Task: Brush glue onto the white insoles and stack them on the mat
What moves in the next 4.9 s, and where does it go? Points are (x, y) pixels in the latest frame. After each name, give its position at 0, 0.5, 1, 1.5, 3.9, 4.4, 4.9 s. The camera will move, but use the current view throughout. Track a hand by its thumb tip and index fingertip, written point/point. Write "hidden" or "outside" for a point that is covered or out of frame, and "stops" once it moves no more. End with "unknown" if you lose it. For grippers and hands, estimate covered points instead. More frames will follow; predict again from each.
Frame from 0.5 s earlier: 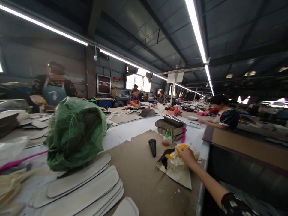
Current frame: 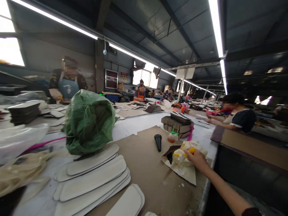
yellow-handled glue brush: (190, 151) (162, 177) outside outside hidden hidden (129, 197)

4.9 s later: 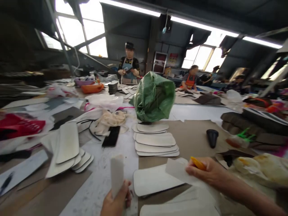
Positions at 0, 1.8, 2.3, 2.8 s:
yellow-handled glue brush: (198, 163) hidden (185, 167) (180, 166)
bunch of white strips: (117, 178) hidden hidden (131, 172)
single white strip: (181, 172) hidden (161, 177) (160, 175)

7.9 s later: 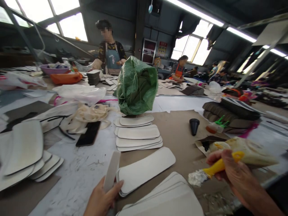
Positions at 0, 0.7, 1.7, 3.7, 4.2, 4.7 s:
yellow-handled glue brush: (216, 167) (148, 165) (163, 170) hidden (147, 162) (166, 146)
bunch of white strips: (112, 172) (113, 172) (113, 173) hidden (99, 173) (89, 185)
white insole: (146, 170) (145, 169) (144, 171) hidden hidden (138, 172)
single white strip: hidden hidden hidden hidden (126, 153) (160, 158)
left hand: (124, 178)/(118, 183) (120, 181)/(118, 186) (120, 183)/(117, 192) unknown
right hand: (222, 150)/(208, 160) (144, 159)/(148, 163) (159, 170)/(157, 168) unknown

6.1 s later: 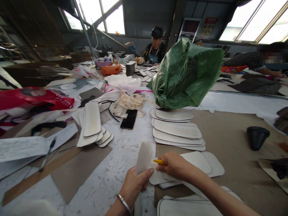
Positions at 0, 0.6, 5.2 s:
yellow-handled glue brush: (159, 161) (209, 162) (281, 193)
bunch of white strips: (144, 160) (145, 161) (155, 162)
white insole: (180, 167) (177, 169) outside
single white strip: (188, 183) (178, 169) hidden
left hand: (151, 167)/(148, 177) (152, 169)/(148, 175) (163, 170)/(157, 179)
right hand: (158, 169)/(160, 170) (206, 164)/(205, 167) (265, 184)/(251, 181)

